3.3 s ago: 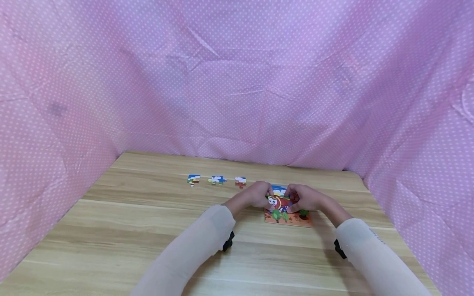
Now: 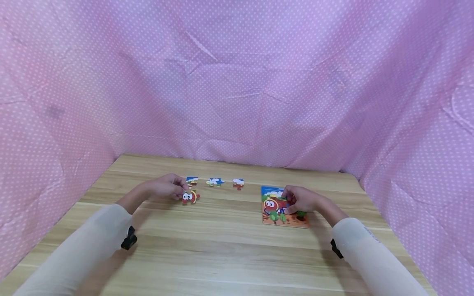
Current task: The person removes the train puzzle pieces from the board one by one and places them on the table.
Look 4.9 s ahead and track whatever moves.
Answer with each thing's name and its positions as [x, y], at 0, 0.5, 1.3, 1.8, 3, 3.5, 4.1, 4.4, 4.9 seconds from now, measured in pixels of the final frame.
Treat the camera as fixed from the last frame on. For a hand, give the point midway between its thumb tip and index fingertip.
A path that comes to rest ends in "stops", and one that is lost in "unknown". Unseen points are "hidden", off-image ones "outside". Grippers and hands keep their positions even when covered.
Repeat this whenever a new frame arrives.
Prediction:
left hand: [182, 194] [178, 195] [181, 190] [183, 186] [256, 191] [278, 206] stops
right hand: [283, 206] [283, 206] [283, 206] [283, 206] [282, 206] [283, 206] [287, 208] [292, 209] [291, 210]

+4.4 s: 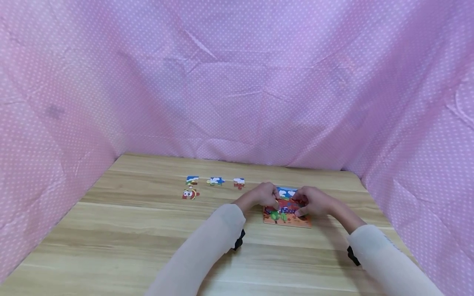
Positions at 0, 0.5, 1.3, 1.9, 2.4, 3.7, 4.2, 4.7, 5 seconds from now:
red puzzle piece with purple dotted patch: [285, 206] [285, 205] [284, 205] [286, 203] [284, 198] [232, 192] [216, 196] stops
left hand: [279, 206] [279, 206] [280, 206] [281, 200] [279, 194] [224, 185] [210, 192] [206, 193] [206, 193]

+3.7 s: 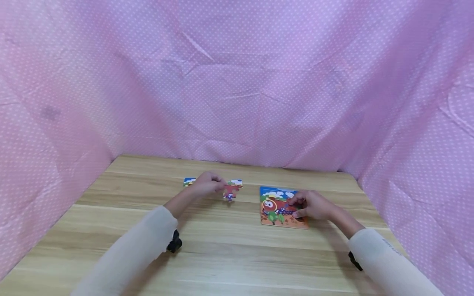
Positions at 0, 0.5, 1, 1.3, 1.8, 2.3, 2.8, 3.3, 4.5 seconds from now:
red puzzle piece with purple dotted patch: [230, 193] [214, 198] [212, 197] stops
left hand: [222, 187] [208, 194] [204, 195] [204, 195] [204, 194] [204, 194] [216, 189] [233, 190] [276, 199]

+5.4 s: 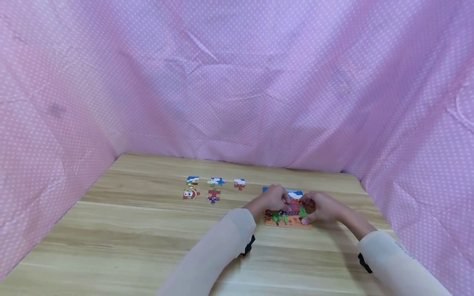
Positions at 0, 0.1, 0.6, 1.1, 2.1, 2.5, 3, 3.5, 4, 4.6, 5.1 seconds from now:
red and green puzzle piece: [299, 209] [299, 209] [299, 209] [298, 208] [298, 206] [298, 206] [296, 206] [289, 200] [278, 197] [258, 196] [242, 196]
left hand: [290, 210] [290, 210] [290, 210] [290, 211] [289, 208] [289, 208] [288, 206] [280, 203] [268, 199] [248, 198] [232, 197]

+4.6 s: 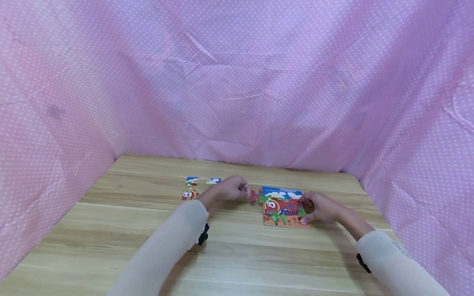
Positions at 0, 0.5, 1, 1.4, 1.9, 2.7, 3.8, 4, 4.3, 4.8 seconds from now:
red and green puzzle piece: [257, 196] [241, 195] [239, 197] [239, 198] [239, 200] [239, 200] hidden hidden [236, 199] [236, 199]
left hand: [247, 198] [231, 197] [229, 199] [230, 198] [230, 200] [230, 200] [260, 205] [268, 211] [274, 217] [274, 218]

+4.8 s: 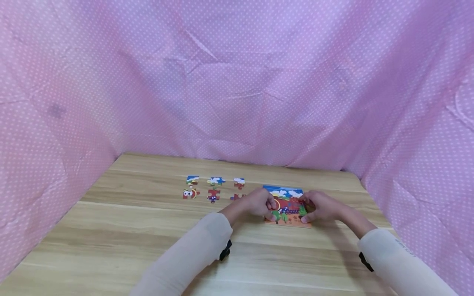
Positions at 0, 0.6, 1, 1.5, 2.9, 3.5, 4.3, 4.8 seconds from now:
orange puzzle piece with green wheel: [275, 218] [275, 218] [275, 217] [274, 216] [258, 207] [234, 204] [203, 201] [189, 209]
left hand: [275, 217] [273, 216] [273, 215] [273, 215] [253, 200] [230, 196] [198, 194] [184, 202]
right hand: [299, 211] [285, 217] stops

